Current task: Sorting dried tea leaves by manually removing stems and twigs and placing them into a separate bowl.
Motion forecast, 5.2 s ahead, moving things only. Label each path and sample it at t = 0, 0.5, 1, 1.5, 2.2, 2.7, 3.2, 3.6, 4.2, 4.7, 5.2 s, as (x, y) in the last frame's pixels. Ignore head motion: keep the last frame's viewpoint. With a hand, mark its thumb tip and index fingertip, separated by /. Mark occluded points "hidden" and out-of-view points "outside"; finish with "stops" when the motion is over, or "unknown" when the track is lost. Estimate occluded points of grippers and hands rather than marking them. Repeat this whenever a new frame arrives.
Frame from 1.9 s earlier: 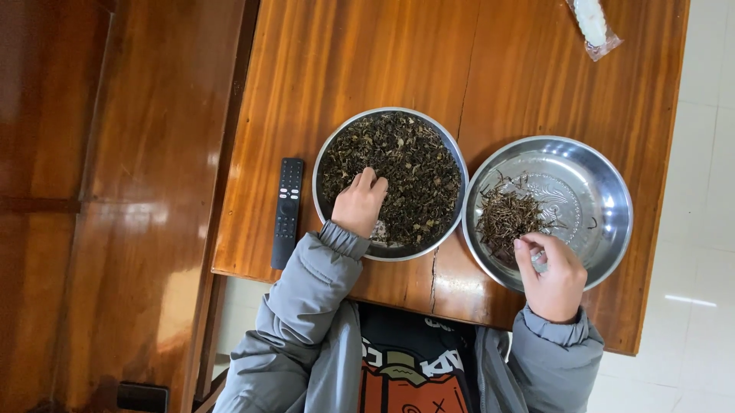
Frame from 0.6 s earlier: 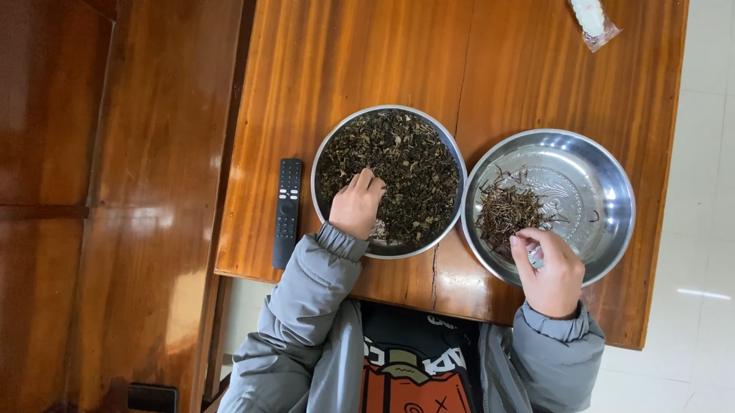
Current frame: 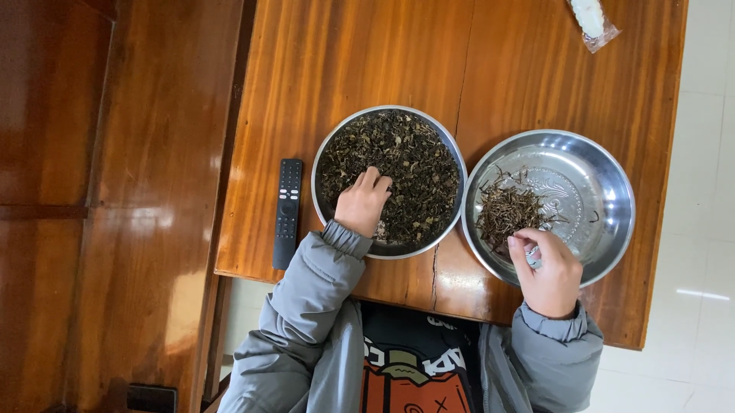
thin brown tea stem: hidden hidden hidden (404, 229) (417, 233) (522, 234) hidden hidden hidden hidden hidden
left hand: (390, 193)/(386, 187) (389, 192)/(386, 192) (388, 195)/(386, 200) (398, 222)/(396, 223) (412, 235)/(414, 237) (390, 179)/(395, 174) (386, 167)/(389, 171) (390, 170)/(380, 170) (381, 164)/(386, 163) (375, 168)/(383, 164) (416, 223)/(437, 219)
right hand: (512, 234)/(517, 234) (511, 233)/(516, 233) (456, 244)/(459, 241) (404, 236)/(416, 231) (419, 239)/(423, 240) (524, 232)/(527, 232) (531, 229)/(536, 230) (530, 234)/(536, 232) (509, 245)/(515, 240) (504, 243)/(511, 238) (458, 248)/(467, 238)

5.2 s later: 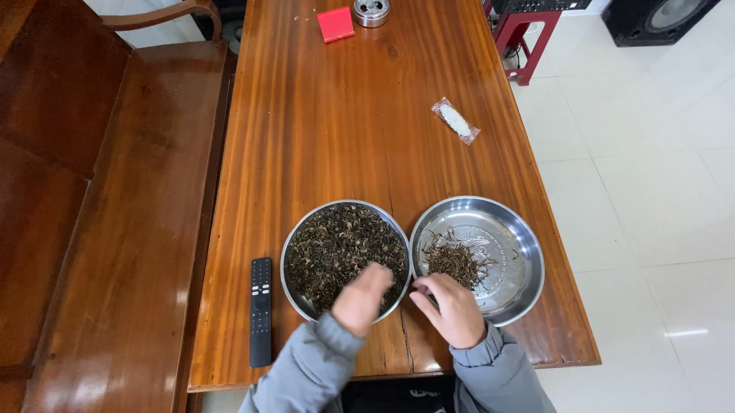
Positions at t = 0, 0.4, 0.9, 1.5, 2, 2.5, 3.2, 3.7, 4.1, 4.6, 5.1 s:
thin brown tea stem: hidden (416, 290) (407, 289) (421, 296) (420, 298) (461, 276) hidden hidden hidden hidden hidden
thin brown tea stem: hidden hidden hidden hidden hidden hidden hidden hidden hidden (350, 263) (403, 288)
left hand: (376, 287)/(391, 278) (410, 293)/(412, 291) (405, 293)/(405, 288) (415, 303)/(418, 293) (411, 299)/(416, 299) (341, 253)/(340, 256) (344, 234)/(347, 231) (335, 242)/(344, 235) (333, 247)/(344, 236) (336, 265)/(346, 271) (396, 290)/(395, 294)
right hand: (412, 296)/(418, 286) (417, 294)/(416, 295) (431, 291)/(432, 290) (426, 303)/(432, 292) (417, 306)/(415, 302) (463, 277)/(465, 274) (458, 283)/(461, 280) (455, 290)/(458, 283) (453, 294)/(455, 288) (437, 297)/(440, 291) (403, 294)/(407, 292)

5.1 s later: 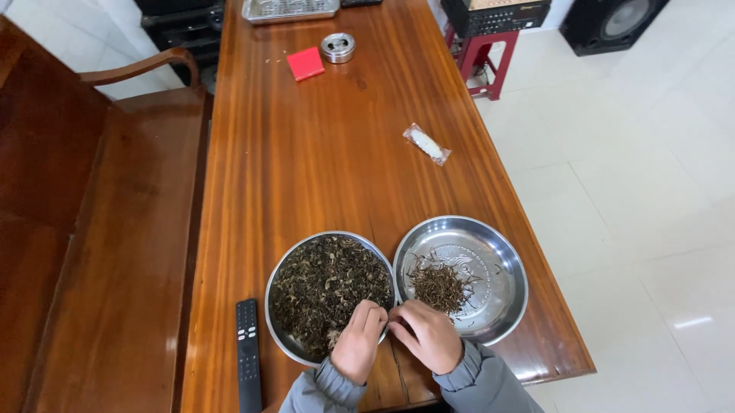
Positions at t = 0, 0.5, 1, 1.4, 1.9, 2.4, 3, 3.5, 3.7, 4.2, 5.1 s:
thin brown tea stem: (389, 315) (409, 313) (442, 307) (455, 292) hidden hidden hidden hidden hidden hidden hidden
left hand: (383, 319)/(383, 322) (404, 315)/(407, 319) (431, 313)/(439, 308) (370, 314)/(358, 276) (335, 315)/(343, 298) (330, 287)/(327, 282) (344, 302)/(350, 296) (352, 304)/(346, 303) (341, 298)/(344, 303) (342, 293)/(346, 300) (337, 288)/(344, 296)
right hand: (390, 323)/(394, 320) (410, 315)/(413, 316) (445, 311)/(444, 311) (461, 298)/(455, 289) (445, 303)/(444, 290) (438, 304)/(437, 298) stops

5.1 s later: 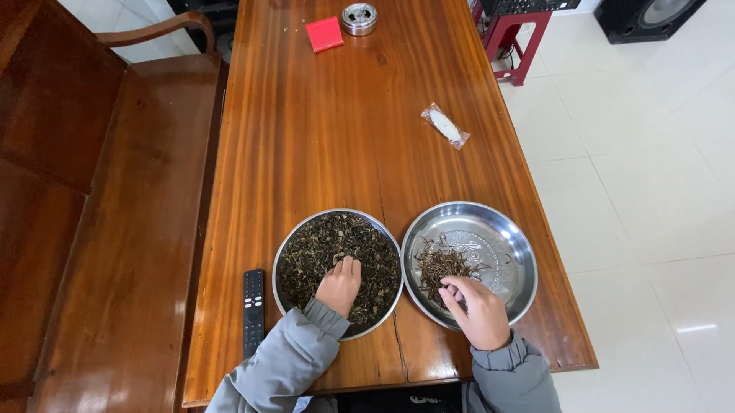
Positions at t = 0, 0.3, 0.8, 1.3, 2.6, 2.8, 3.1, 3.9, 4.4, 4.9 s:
left hand: (346, 266)/(352, 274) (338, 264)/(342, 251) (357, 251)/(352, 244) (369, 240)/(368, 242) (399, 308)/(399, 315) (400, 306)/(400, 312) (403, 310)/(399, 312) (337, 317)/(326, 295) (348, 310)/(343, 304) (350, 307)/(346, 303)
right hand: (442, 292)/(444, 280) (444, 293)/(446, 287) (441, 293)/(441, 287) (443, 295)/(443, 287) (400, 313)/(396, 308) (403, 313)/(402, 310) (411, 311)/(411, 311) (389, 309)/(389, 301) (355, 302)/(354, 295) (358, 301)/(357, 295)

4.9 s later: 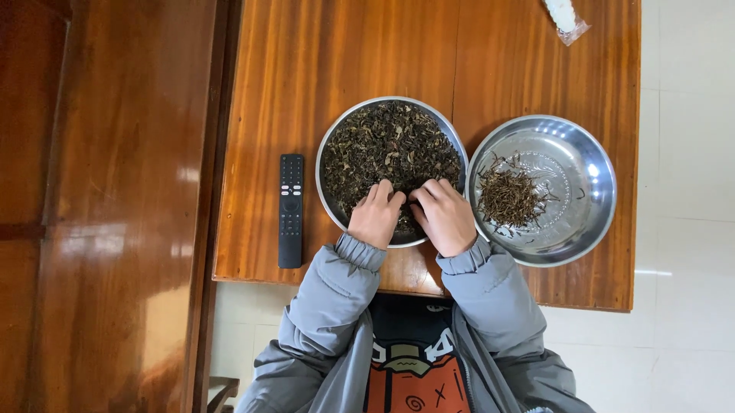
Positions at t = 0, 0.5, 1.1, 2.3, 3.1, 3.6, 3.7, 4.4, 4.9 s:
thin brown tea stem: hidden hidden (411, 196) (420, 197) (417, 198) (423, 200) (423, 201) (477, 202) hidden
left hand: (398, 210)/(397, 205) (401, 204)/(399, 203) (407, 202)/(409, 193) (414, 199)/(418, 199) (409, 199)/(412, 200) (415, 202)/(419, 203) (417, 203)/(420, 204) (417, 219)/(404, 200) (407, 219)/(402, 204)
right hand: (414, 206)/(416, 200) (414, 195)/(417, 198) (419, 199)/(417, 197) (423, 198)/(423, 196) (420, 199)/(419, 198) (427, 197)/(424, 203) (428, 198)/(425, 204) (479, 206)/(477, 207) (551, 201)/(556, 232)

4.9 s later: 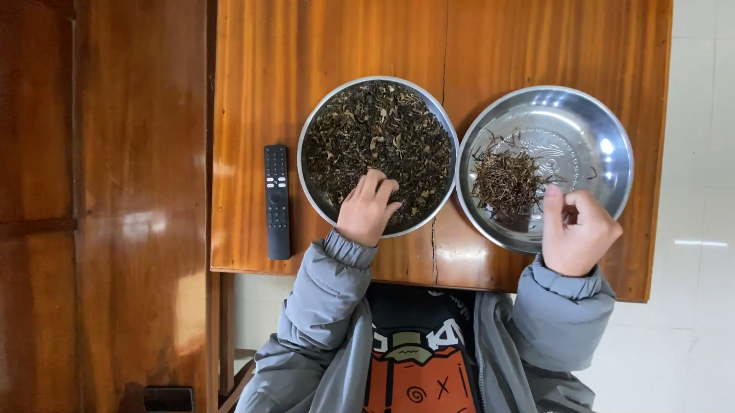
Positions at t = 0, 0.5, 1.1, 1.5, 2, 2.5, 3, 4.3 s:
thin brown tea stem: hidden hidden hidden (416, 193) (488, 183) hidden hidden hidden
left hand: (400, 204)/(393, 189) (401, 202)/(394, 201) (403, 188)/(396, 191) (413, 192)/(409, 195) (408, 201)/(403, 183) (402, 189)/(398, 186) (386, 179)/(390, 174) (395, 193)/(390, 196)
right hand: (554, 183)/(560, 217) (529, 184)/(533, 202) (427, 197)/(426, 186) (419, 198)/(425, 199) (490, 187)/(496, 202) (519, 182)/(526, 198) (523, 181)/(526, 195) (495, 189)/(505, 188)

